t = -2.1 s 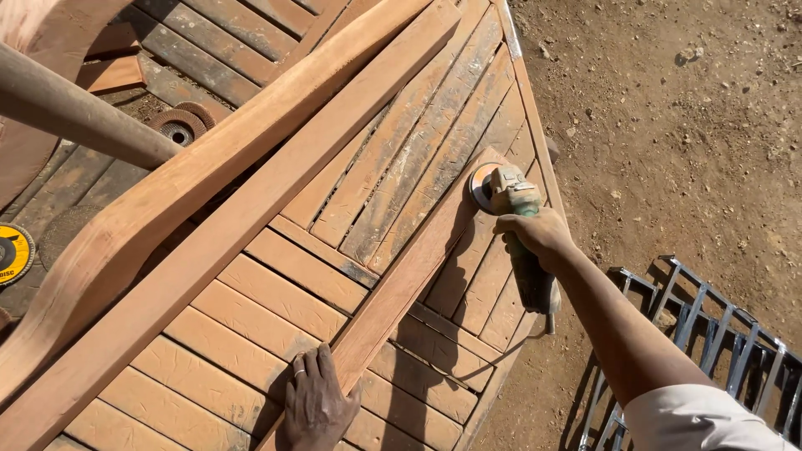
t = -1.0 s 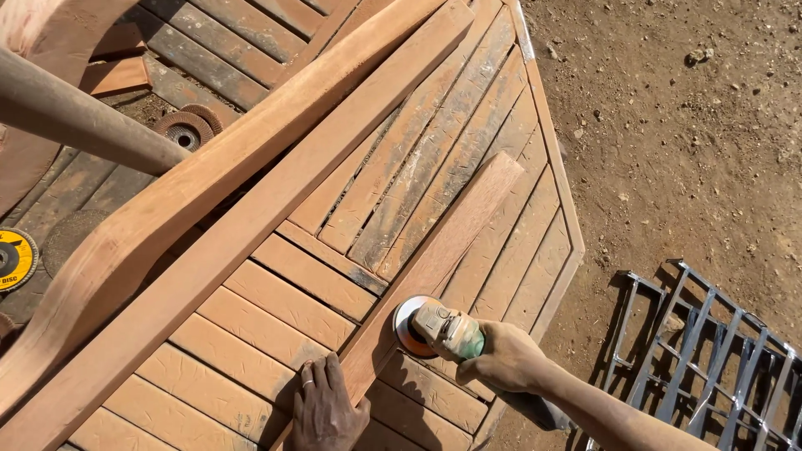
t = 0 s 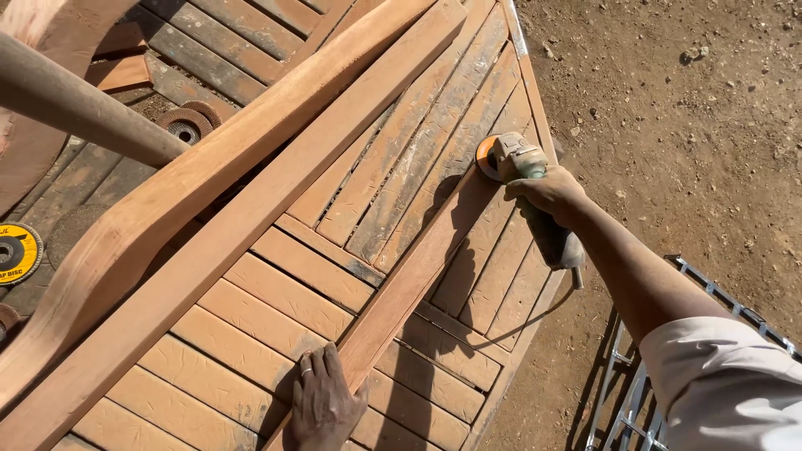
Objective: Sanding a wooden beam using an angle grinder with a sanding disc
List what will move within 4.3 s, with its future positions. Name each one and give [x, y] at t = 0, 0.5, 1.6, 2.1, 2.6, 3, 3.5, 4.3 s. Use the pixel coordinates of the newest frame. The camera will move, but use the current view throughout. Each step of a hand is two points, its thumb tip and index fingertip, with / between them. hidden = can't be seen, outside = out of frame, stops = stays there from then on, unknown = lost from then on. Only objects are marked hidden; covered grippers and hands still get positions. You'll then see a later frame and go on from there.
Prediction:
green angle grinder with sanding disc: [531, 175] [468, 290] [534, 208] [466, 318] [432, 351] [372, 406] outside [419, 410]
long straight wooden beam: [395, 303] [389, 308] [384, 311] [364, 338] [346, 363] [315, 401] [287, 441] [309, 418]
right hand: [507, 198]/[522, 190] [460, 322]/[463, 299] [509, 231]/[519, 224] [447, 339]/[462, 330] [419, 386]/[436, 374] [359, 447]/[372, 408] outside [395, 441]/[408, 423]

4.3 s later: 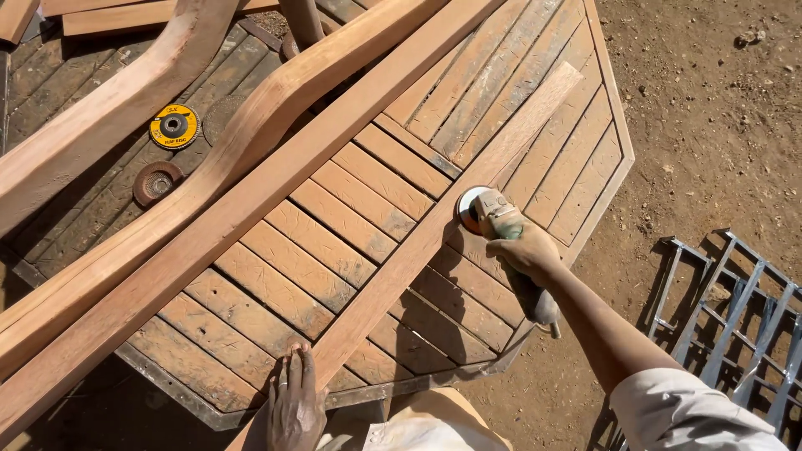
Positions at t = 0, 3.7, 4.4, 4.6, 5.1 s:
green angle grinder with sanding disc: [509, 231] outside [343, 433] [336, 423] [382, 354]
long straight wooden beam: [399, 273] hidden [366, 311] [375, 298] [408, 256]
right hand: [489, 253]/[497, 246] outside/[312, 449] outside/[347, 432] outside/[348, 423] [370, 391]/[384, 375]

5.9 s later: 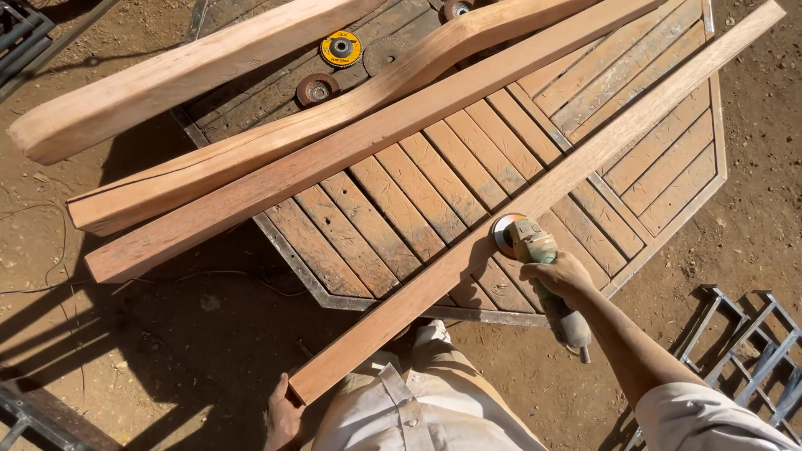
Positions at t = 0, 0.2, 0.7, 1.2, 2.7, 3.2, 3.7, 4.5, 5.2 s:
green angle grinder with sanding disc: [541, 253] [423, 342] [485, 314] [372, 416] [358, 415] outside outside [316, 447] [410, 349]
long straight wooden beam: [546, 190] [547, 192] [502, 238] [488, 250] [488, 250] [487, 243] [447, 249] [424, 269] [391, 278]
left hand: [286, 378]/[294, 372] [283, 371]/[293, 370] [282, 372]/[283, 379] [193, 426]/[239, 390] [234, 379]/[255, 373] [320, 393]/[302, 356] [289, 376]/[289, 352] [249, 375]/[278, 362] [232, 396]/[264, 379]
right hand: [521, 279]/[532, 275] [423, 372]/[432, 351] [450, 339]/[478, 331] [364, 449]/[387, 416] [334, 440]/[360, 427] outside outside outside/[330, 450] [376, 367]/[403, 364]

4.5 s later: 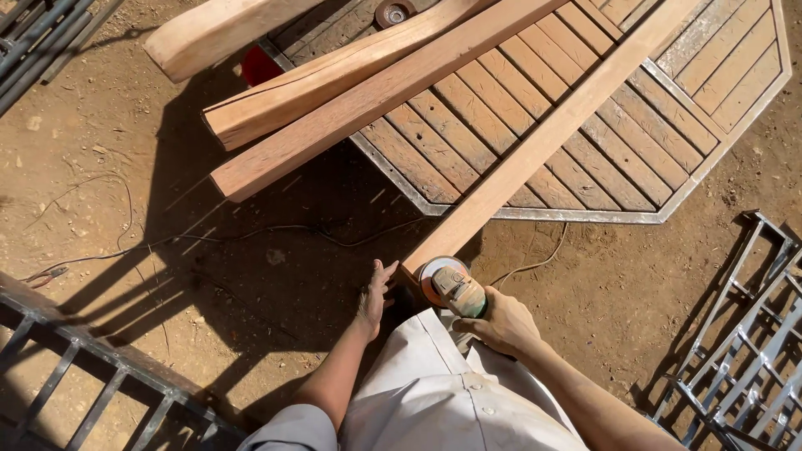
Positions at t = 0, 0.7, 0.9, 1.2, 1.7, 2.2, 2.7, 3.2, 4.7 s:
green angle grinder with sanding disc: [469, 301] [538, 215] [458, 286] [510, 217] [448, 291] [486, 238] [527, 230] [469, 289] [543, 204]
long straight wooden beam: [570, 115] [569, 98] [569, 98] [569, 98] [569, 98] [569, 98] [569, 98] [569, 98] [674, 3]
left hand: [379, 263]/[393, 259] [373, 276]/[385, 272] [351, 278]/[366, 276] [341, 275]/[358, 273] [345, 263]/[363, 260] [337, 274]/[358, 273] [332, 273]/[352, 272] [333, 265]/[352, 265] [403, 247]/[392, 267]
right hand: [454, 324]/[479, 305] [507, 234]/[528, 234] [452, 306]/[470, 288] [489, 238]/[506, 236] [445, 312]/[460, 292] [469, 264]/[488, 254] [501, 251]/[521, 251] [465, 307]/[476, 290] [550, 219]/[544, 203]

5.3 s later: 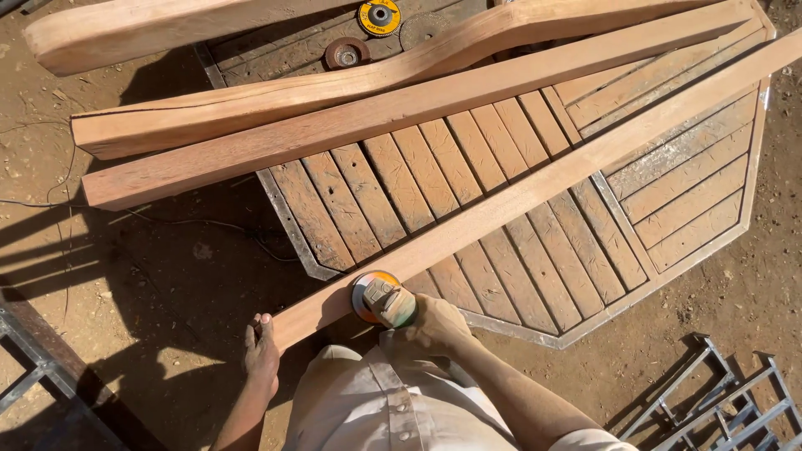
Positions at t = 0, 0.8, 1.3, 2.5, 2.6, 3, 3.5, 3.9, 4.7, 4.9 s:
green angle grinder with sanding disc: [400, 309] [431, 298] [568, 233] [366, 360] [374, 347] [516, 255] [525, 232] [543, 218] [541, 241] [479, 285]
long straight wooden beam: [551, 179] [562, 174] [564, 184] [490, 214] [488, 214] [506, 203] [568, 161] [584, 152] [575, 151] [570, 155]
left hand: [263, 315]/[260, 324] [263, 314]/[250, 323] [269, 320]/[251, 333] [253, 332]/[248, 334] [252, 332]/[249, 332] [285, 338]/[266, 305] [339, 324]/[320, 274] stops
right hand: [408, 331]/[415, 309] [431, 323]/[444, 306] [539, 255]/[549, 255] [371, 384]/[381, 358] [371, 373]/[381, 347] [486, 273]/[497, 273] [507, 256]/[517, 249] [527, 244]/[532, 239] [526, 264]/[535, 263] [478, 306]/[483, 290]

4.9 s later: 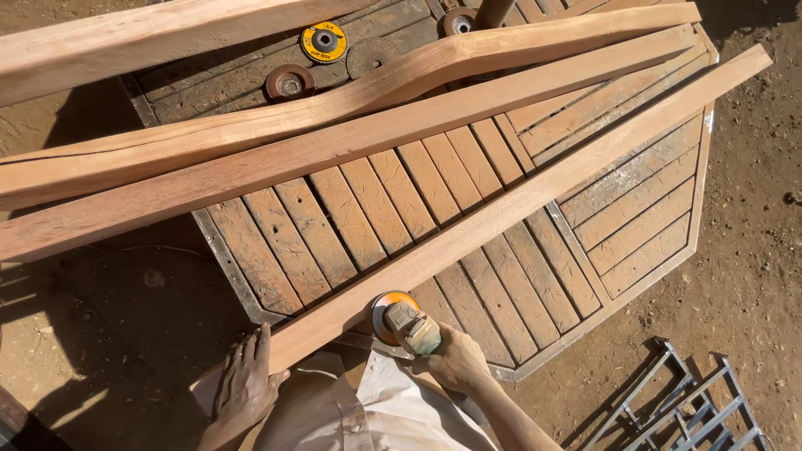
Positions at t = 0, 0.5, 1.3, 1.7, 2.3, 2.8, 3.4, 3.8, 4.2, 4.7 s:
green angle grinder with sanding disc: [422, 337] [510, 279] [551, 242] [454, 282] [477, 262] [568, 197] [368, 327] [561, 260] [519, 328] [481, 350]
long straight wooden beam: [504, 212] [498, 215] [496, 215] [499, 214] [495, 217] [499, 211] [481, 220] [486, 221] [472, 222] [422, 264]
left hand: [286, 373]/[262, 323] [287, 372]/[262, 322] [286, 372]/[261, 322] [287, 371]/[260, 324] [326, 348]/[306, 299] [297, 363]/[254, 323] [251, 391]/[187, 357] [342, 315]/[334, 280] [344, 333]/[333, 289] [201, 412]/[191, 370]
right hand: [419, 362]/[428, 340] [490, 303]/[500, 302] [530, 268]/[537, 267] [449, 313]/[452, 292] [473, 292]/[472, 279] [541, 220]/[552, 219] [373, 352]/[377, 320] [533, 274]/[551, 280] [489, 351]/[500, 348] [450, 370]/[461, 365]

